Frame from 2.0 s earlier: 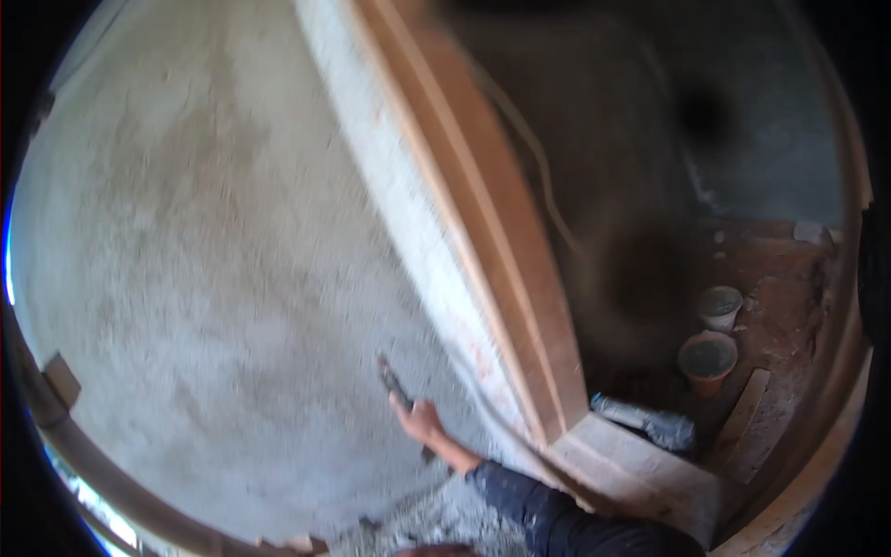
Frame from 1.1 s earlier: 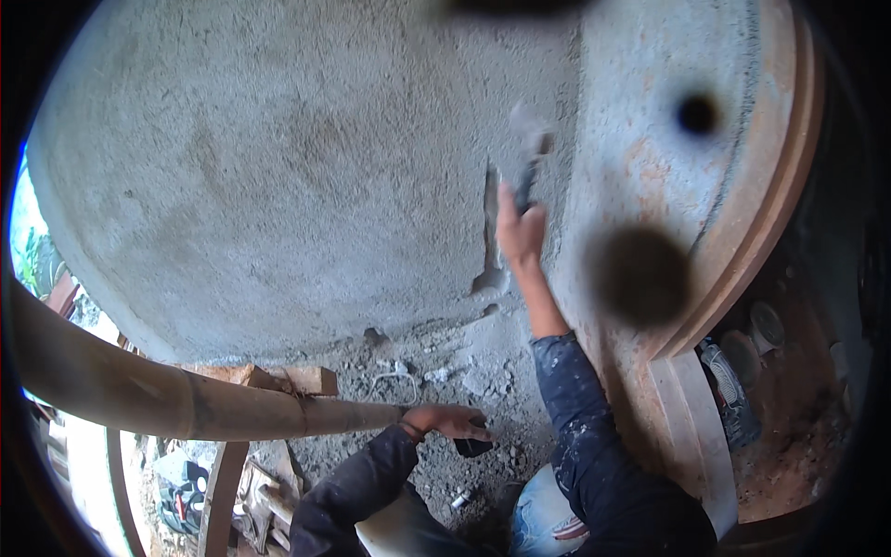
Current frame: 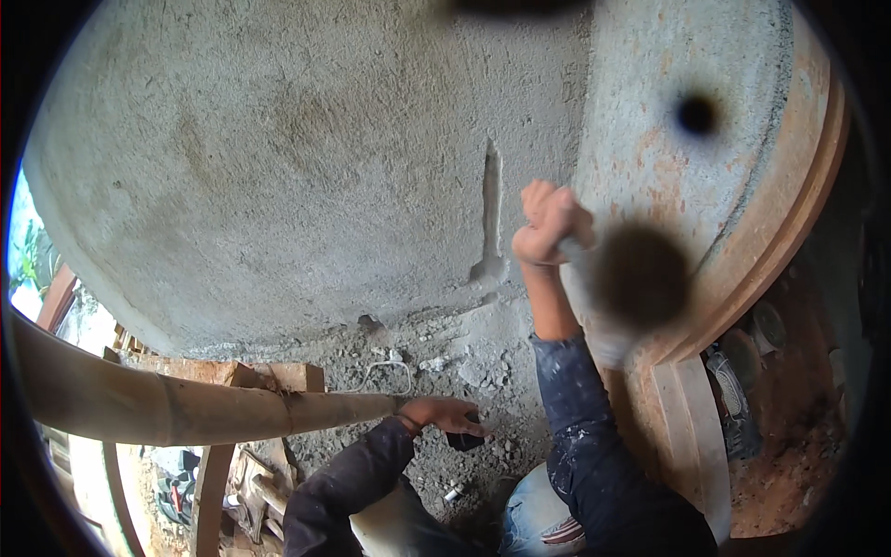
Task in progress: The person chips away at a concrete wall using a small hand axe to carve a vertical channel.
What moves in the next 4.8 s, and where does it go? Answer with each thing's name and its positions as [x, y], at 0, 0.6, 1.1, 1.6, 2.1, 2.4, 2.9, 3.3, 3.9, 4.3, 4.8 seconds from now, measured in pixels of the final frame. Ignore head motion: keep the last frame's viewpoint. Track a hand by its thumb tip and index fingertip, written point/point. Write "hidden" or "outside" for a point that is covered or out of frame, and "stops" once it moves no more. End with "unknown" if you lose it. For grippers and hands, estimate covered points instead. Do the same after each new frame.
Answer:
small hand axe: [585, 256] [492, 193] [503, 193] [524, 161] [559, 149] [501, 180] [500, 178] [495, 180] [514, 153] [498, 170] [509, 150]
right hand: [537, 182]/[526, 215] [490, 210]/[490, 236] [494, 207]/[494, 239] [498, 190]/[501, 223] [526, 171]/[521, 210] [495, 200]/[497, 228] [495, 202]/[498, 228] [486, 208]/[488, 229] [499, 176]/[499, 212] [493, 196]/[493, 223] [494, 183]/[498, 214]

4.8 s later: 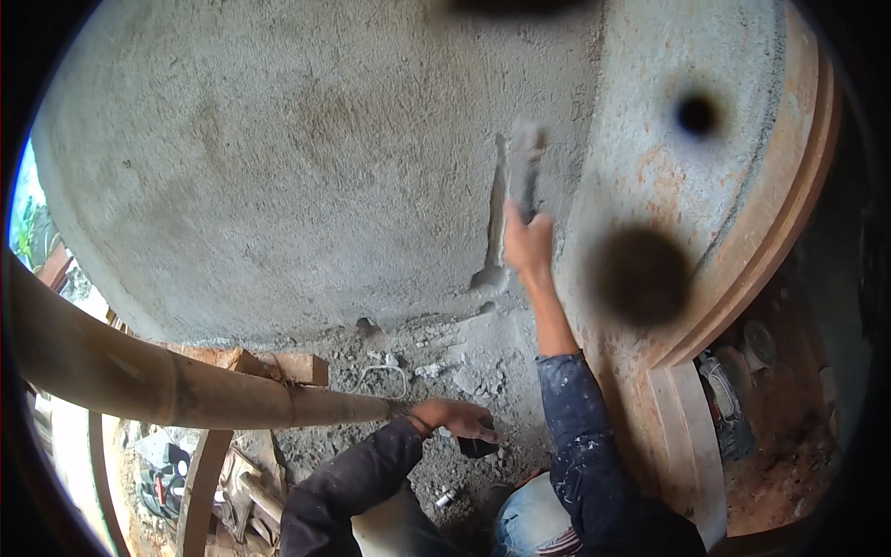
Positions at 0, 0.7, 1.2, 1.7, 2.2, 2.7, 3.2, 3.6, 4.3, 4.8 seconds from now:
small hand axe: [529, 162] [665, 331] [592, 238] [560, 200] [523, 169] [520, 181] [522, 189] [549, 201] [550, 158] [559, 170]
right hand: [513, 192]/[515, 222] [586, 185]/[563, 215] [553, 184]/[538, 211] [544, 192]/[533, 222] [526, 199]/[524, 223] [522, 204]/[526, 228] [515, 219]/[518, 235] [526, 217]/[526, 239] [528, 193]/[533, 228] [535, 192]/[527, 228]

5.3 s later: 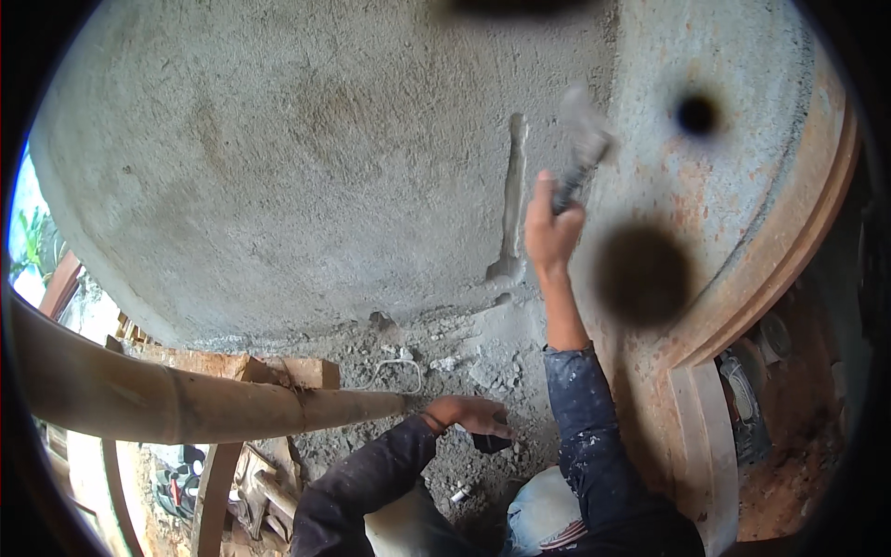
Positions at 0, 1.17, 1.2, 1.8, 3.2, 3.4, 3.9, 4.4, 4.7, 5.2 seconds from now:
small hand axe: [581, 167] [521, 174] [520, 176] [491, 194] [476, 250] [508, 190] [505, 184] [522, 190] [575, 223] [501, 255]
right hand: [541, 179]/[535, 218] [518, 200]/[518, 224] [515, 202]/[517, 226] [501, 208]/[500, 224] [496, 226]/[496, 227] [498, 213]/[502, 238] [497, 216]/[496, 236] [517, 211]/[510, 229] [533, 218]/[530, 219] [503, 213]/[507, 209]

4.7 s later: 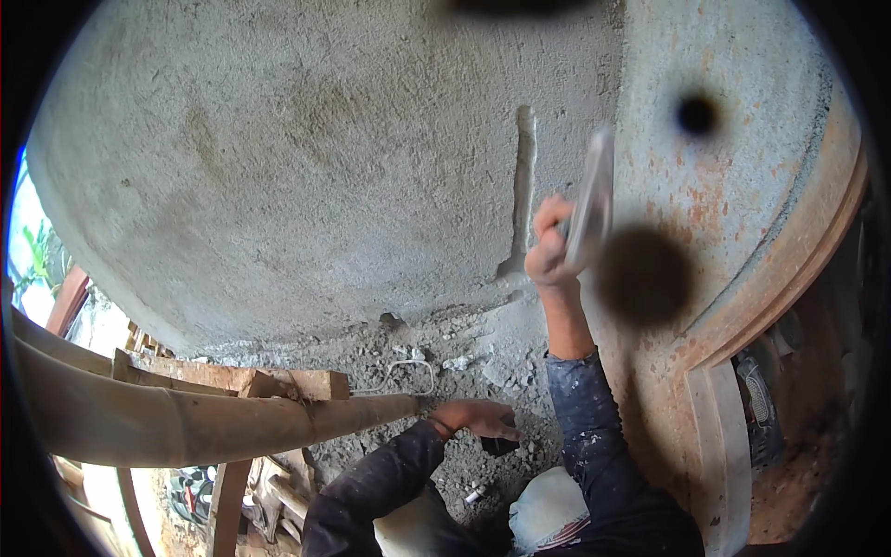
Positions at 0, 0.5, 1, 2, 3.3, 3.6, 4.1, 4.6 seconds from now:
small hand axe: [585, 220] [509, 257] [529, 181] [537, 151] [565, 153] [526, 169] [536, 154] [548, 163]
right hand: [540, 218]/[537, 217] [509, 213]/[513, 207] [519, 192]/[522, 208] [549, 167]/[537, 199] [560, 175]/[541, 205] [528, 187]/[523, 214] [538, 176]/[527, 201] [524, 187]/[518, 196]

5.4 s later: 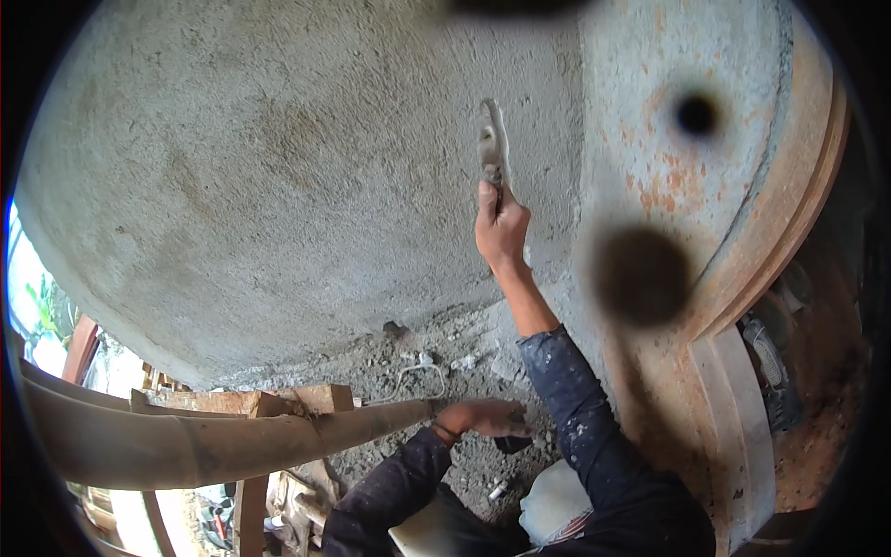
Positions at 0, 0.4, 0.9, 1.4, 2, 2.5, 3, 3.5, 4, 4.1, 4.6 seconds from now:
small hand axe: [490, 157] [485, 159] [478, 220] [498, 186] [484, 216] [499, 189] [511, 192] [529, 170] [523, 179] [505, 174] [509, 172]
right hand: [480, 184]/[489, 194] [478, 185]/[486, 189] [476, 210]/[489, 206] [487, 196]/[499, 205] [483, 214]/[495, 221] [494, 215]/[503, 225] [514, 215]/[514, 223] [528, 190]/[518, 215] [526, 195]/[510, 210] [516, 195]/[506, 214] [516, 196]/[508, 221]

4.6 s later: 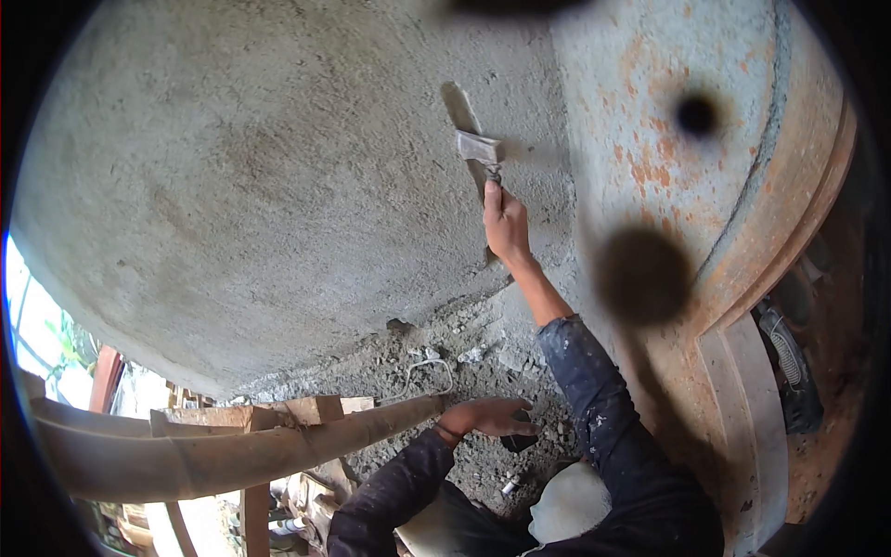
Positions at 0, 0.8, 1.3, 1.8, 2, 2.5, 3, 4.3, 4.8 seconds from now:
small hand axe: [486, 157] [596, 141] [469, 111] [474, 102] [590, 116] [472, 104] [467, 106] [485, 47] [592, 67]
small black object: [518, 437] [516, 431] [509, 426] [513, 422] [521, 422] [514, 422] [517, 419] stops
left hand: [538, 427]/[526, 404] [537, 418]/[518, 414] [533, 410]/[514, 415] [537, 410]/[520, 411] stops
right hand: [495, 183]/[491, 209] [525, 133]/[511, 161] [479, 127]/[485, 159] [482, 120]/[490, 159] [526, 135]/[511, 158] [484, 133]/[481, 154] [481, 123]/[486, 155] [484, 92]/[488, 142] [503, 98]/[491, 133]

